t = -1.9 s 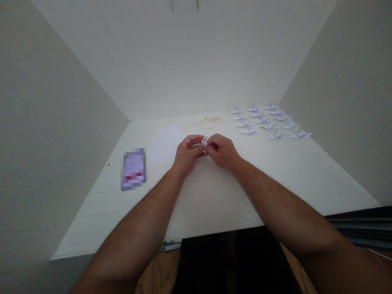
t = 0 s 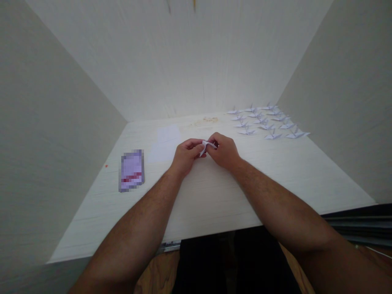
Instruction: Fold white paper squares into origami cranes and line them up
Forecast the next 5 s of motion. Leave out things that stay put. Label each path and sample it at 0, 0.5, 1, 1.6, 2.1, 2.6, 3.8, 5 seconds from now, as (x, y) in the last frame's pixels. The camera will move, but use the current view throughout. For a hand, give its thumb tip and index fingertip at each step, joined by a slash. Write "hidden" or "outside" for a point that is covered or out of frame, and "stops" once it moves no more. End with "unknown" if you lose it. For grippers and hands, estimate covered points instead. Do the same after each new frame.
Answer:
right hand: (207, 145)/(210, 146) (205, 145)/(208, 149) (209, 143)/(208, 144) (211, 145)/(209, 145) (208, 148)/(208, 145) (212, 141)/(209, 142) (206, 144)/(208, 142) (213, 141)/(208, 140)

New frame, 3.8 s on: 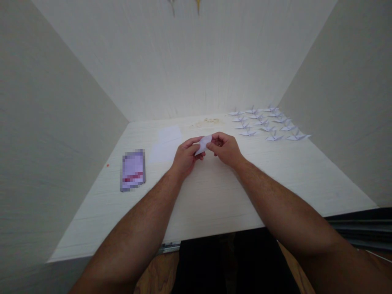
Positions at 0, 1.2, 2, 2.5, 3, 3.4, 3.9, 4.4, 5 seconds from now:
left hand: (202, 145)/(204, 138) (208, 150)/(210, 141) (209, 149)/(207, 145) (206, 147)/(206, 149) (208, 145)/(206, 149) (203, 142)/(200, 145) (203, 143)/(201, 147) stops
right hand: (207, 145)/(209, 143) (215, 141)/(209, 141) (207, 143)/(209, 142) (209, 142)/(211, 143) (204, 144)/(207, 145) (205, 145)/(209, 145) (207, 142)/(211, 144) (205, 145)/(211, 145) (204, 145)/(209, 145)

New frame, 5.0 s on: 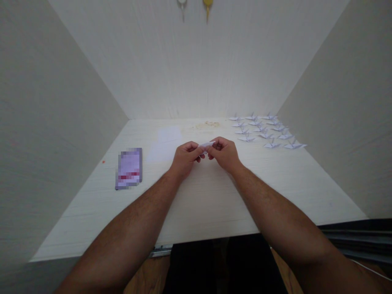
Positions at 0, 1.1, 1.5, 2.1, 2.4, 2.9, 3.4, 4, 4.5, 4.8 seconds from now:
left hand: (205, 147)/(201, 151) (208, 150)/(203, 153) (206, 149)/(202, 153) (211, 152)/(206, 157) (210, 151)/(204, 156) (203, 148)/(200, 153) (207, 148)/(204, 154) (205, 146)/(205, 149) (207, 151)/(204, 143) (206, 150)/(204, 149)
right hand: (204, 147)/(209, 148) (206, 147)/(208, 148) (207, 146)/(210, 149) (204, 151)/(209, 152) (205, 149)/(211, 151) (213, 140)/(221, 147) (203, 151)/(211, 155) (209, 143)/(212, 148) (207, 148)/(210, 149) (206, 149)/(210, 151)

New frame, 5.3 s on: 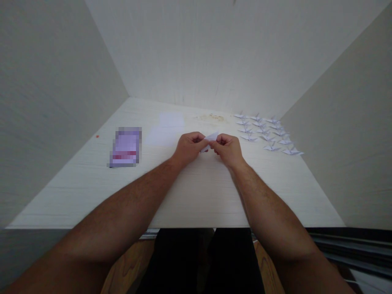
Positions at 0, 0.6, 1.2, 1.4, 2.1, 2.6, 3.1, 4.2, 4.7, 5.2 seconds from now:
left hand: (211, 142)/(208, 144) (209, 139)/(205, 135) (207, 143)/(208, 137) (207, 143)/(208, 139) (207, 141)/(204, 139) (208, 141)/(204, 134) stops
right hand: (209, 142)/(216, 147) (209, 142)/(213, 137) (212, 142)/(214, 139) (212, 143)/(212, 139) (213, 144)/(211, 142) (211, 140)/(213, 142) (210, 141)/(213, 143) (212, 140)/(215, 144) (211, 140)/(214, 140) (215, 138)/(216, 137)

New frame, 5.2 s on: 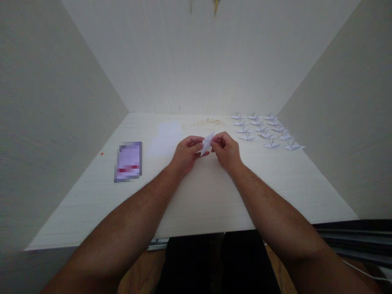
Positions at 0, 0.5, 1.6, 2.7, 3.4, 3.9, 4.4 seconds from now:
right hand: (211, 143)/(212, 142) (207, 147)/(209, 145) (205, 151)/(207, 150) (209, 149)/(211, 149) (213, 147)/(213, 145) (210, 145)/(212, 144) (211, 141)/(214, 144)

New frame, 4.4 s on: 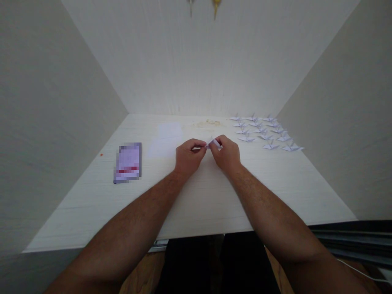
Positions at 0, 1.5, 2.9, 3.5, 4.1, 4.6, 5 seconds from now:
partly folded white paper crane: (212, 143) (210, 143) (207, 144) (208, 145) (210, 146) (205, 146) (204, 146)
left hand: (208, 147)/(206, 144) (203, 146)/(207, 136) (201, 143)/(204, 136) (207, 145)/(206, 141) (207, 146)/(204, 144) (201, 142)/(198, 143) (200, 140)/(199, 140)
right hand: (211, 143)/(214, 146) (212, 144)/(211, 143) (216, 145)/(211, 140) (212, 145)/(209, 143) (210, 147)/(207, 146) (207, 149)/(207, 143) (206, 151)/(207, 146)

